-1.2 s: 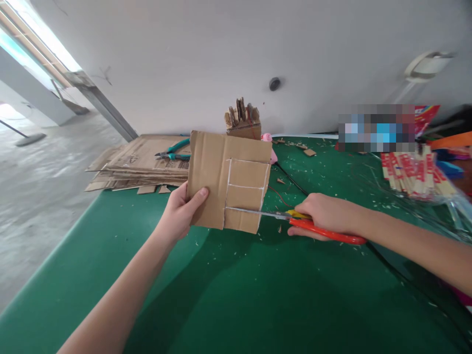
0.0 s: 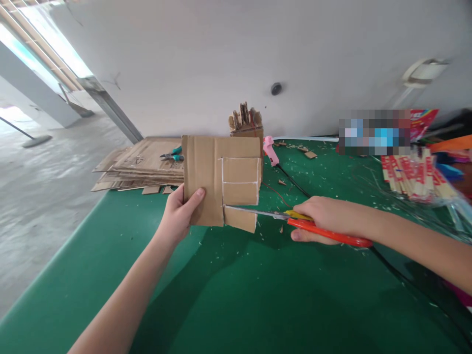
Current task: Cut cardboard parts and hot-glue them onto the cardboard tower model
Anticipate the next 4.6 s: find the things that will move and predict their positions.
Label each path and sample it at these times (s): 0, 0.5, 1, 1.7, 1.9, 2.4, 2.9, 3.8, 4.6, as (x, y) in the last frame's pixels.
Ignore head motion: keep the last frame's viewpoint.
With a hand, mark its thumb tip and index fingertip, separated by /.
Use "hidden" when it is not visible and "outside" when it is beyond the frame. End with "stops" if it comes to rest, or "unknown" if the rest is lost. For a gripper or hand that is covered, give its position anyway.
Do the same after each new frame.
cardboard sheet with white lines: (221, 182) (227, 188) (229, 190) (228, 190) (209, 180) (195, 172) (212, 188) (216, 189) (187, 178)
red and yellow scissors: (289, 218) (289, 222) (290, 224) (288, 228) (296, 226) (300, 211) (291, 213) (299, 182) (283, 196)
left hand: (205, 190)/(204, 185) (207, 194)/(207, 190) (210, 194)/(211, 190) (209, 194)/(209, 190) (196, 188)/(195, 186) (191, 191)/(187, 186) (204, 203)/(200, 192) (215, 206)/(210, 198) (201, 198)/(196, 188)
right hand: (292, 239)/(311, 230) (290, 241)/(310, 234) (292, 241)/(304, 236) (293, 249)/(311, 239) (298, 249)/(311, 240) (295, 226)/(298, 227) (286, 232)/(285, 228) (268, 199)/(274, 198) (280, 218)/(294, 213)

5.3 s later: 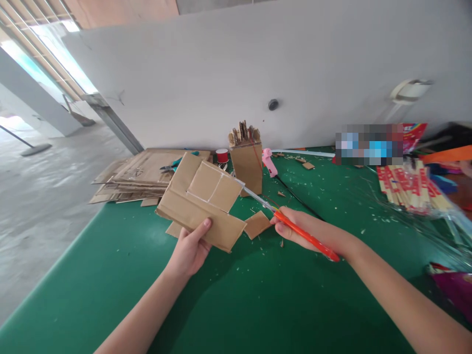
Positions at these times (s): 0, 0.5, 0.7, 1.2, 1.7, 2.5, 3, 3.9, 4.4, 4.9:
cardboard sheet with white lines: (201, 200) (200, 200) (201, 200) (201, 201) (204, 203) (207, 204) (214, 208) (221, 214) stops
red and yellow scissors: (277, 212) (271, 208) (272, 209) (275, 211) (278, 215) (281, 218) (283, 219) (285, 219) (286, 222) (288, 224)
left hand: (211, 219)/(206, 208) (209, 219)/(205, 207) (210, 220)/(206, 207) (210, 221)/(205, 207) (213, 222)/(208, 209) (216, 226)/(210, 209) (222, 230)/(215, 212) (226, 236)/(219, 216) (228, 236)/(222, 216) (229, 239)/(222, 216)
right hand: (275, 230)/(275, 229) (269, 224)/(269, 226) (269, 223)/(273, 227) (268, 224)/(287, 227) (270, 230)/(290, 232) (275, 236)/(295, 237) (273, 239)/(290, 238) (277, 239)/(298, 237) (277, 239)/(298, 242) (278, 239)/(300, 243)

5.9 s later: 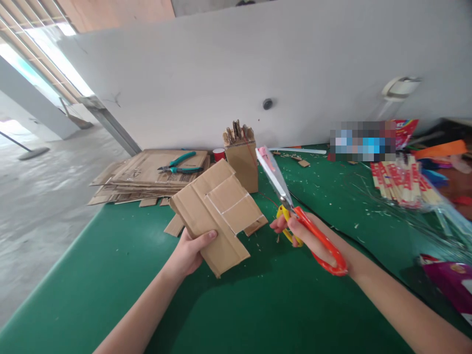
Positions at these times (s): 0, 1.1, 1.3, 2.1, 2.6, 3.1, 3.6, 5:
cardboard sheet with white lines: (215, 213) (204, 205) (201, 204) (196, 177) (198, 179) (203, 181) (204, 181) (206, 183)
red and yellow scissors: (291, 208) (286, 217) (293, 223) (284, 207) (281, 208) (282, 207) (282, 206) (279, 209)
left hand: (216, 231)/(213, 214) (199, 212)/(194, 204) (192, 209)/(186, 197) (185, 172)/(181, 158) (189, 175)/(186, 162) (191, 178)/(189, 165) (193, 179)/(191, 165) (196, 183)/(194, 171)
right hand: (285, 217)/(278, 227) (281, 236)/(285, 225) (296, 247)/(299, 241) (287, 229)/(296, 226) (285, 231)/(297, 225) (285, 228)/(298, 224) (285, 228)/(298, 222) (279, 229)/(298, 224)

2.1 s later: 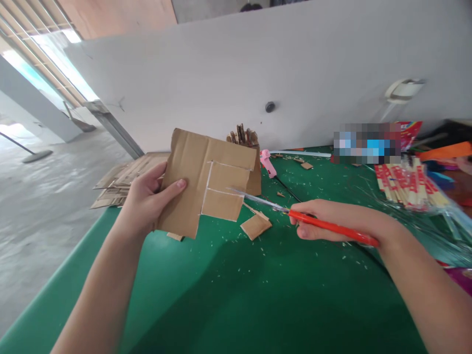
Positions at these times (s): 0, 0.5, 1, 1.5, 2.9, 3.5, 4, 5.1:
cardboard sheet with white lines: (201, 182) (204, 184) (208, 186) (209, 186) (211, 188) stops
red and yellow scissors: (290, 211) (287, 213) (288, 211) (288, 211) (284, 213) (283, 216) (283, 216) (278, 219)
left hand: (191, 177)/(187, 162) (195, 181)/(191, 167) (197, 183)/(195, 169) (199, 184)/(197, 170) (201, 188)/(200, 176) (202, 188)/(201, 176) (198, 188)/(196, 178) (198, 191)/(196, 184)
right hand: (294, 235)/(303, 231) (292, 237)/(303, 230) (292, 234)/(304, 229) (292, 233)/(304, 227) (285, 234)/(305, 229) (285, 239)/(300, 227) (283, 236)/(306, 229) (275, 235)/(295, 230)

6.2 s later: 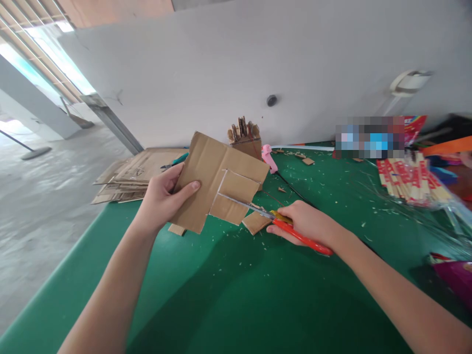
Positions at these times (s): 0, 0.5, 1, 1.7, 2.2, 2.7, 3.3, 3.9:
left hand: (202, 184)/(198, 180) (203, 186)/(200, 179) (205, 186)/(202, 179) (204, 187)/(202, 171) (201, 186)/(202, 167) stops
right hand: (269, 232)/(291, 232) (270, 231)/(291, 234) (271, 229)/(292, 233) (268, 234)/(288, 230) (268, 237)/(287, 232) (267, 239)/(285, 233) (267, 242)/(279, 236) (266, 238)/(285, 238)

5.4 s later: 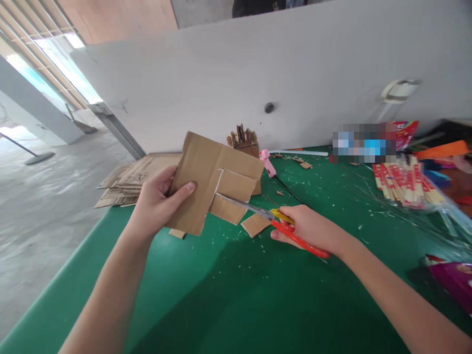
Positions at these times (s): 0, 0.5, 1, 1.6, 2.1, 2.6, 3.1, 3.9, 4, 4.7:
cardboard sheet with white lines: (210, 182) (178, 174) (191, 182) (223, 185) (230, 190) (229, 192) (232, 194) (232, 193) (234, 194) (239, 204)
red and yellow scissors: (274, 218) (293, 206) (307, 200) stops
left hand: (196, 184)/(194, 172) (168, 173)/(163, 162) (181, 176)/(177, 168) (214, 186)/(211, 180) (222, 190)/(221, 185) (222, 190)/(220, 186) (224, 192)/(224, 186) (225, 192)/(221, 186) (223, 191)/(222, 185) (225, 196)/(232, 194)
right hand: (271, 236)/(288, 230) (289, 222)/(296, 227) (307, 206)/(323, 211) (257, 209)/(254, 203) (252, 199)/(246, 198) (252, 202)/(248, 199) (249, 209)/(245, 195) (249, 209)/(247, 200) (249, 209)/(247, 196) (250, 216)/(249, 201)

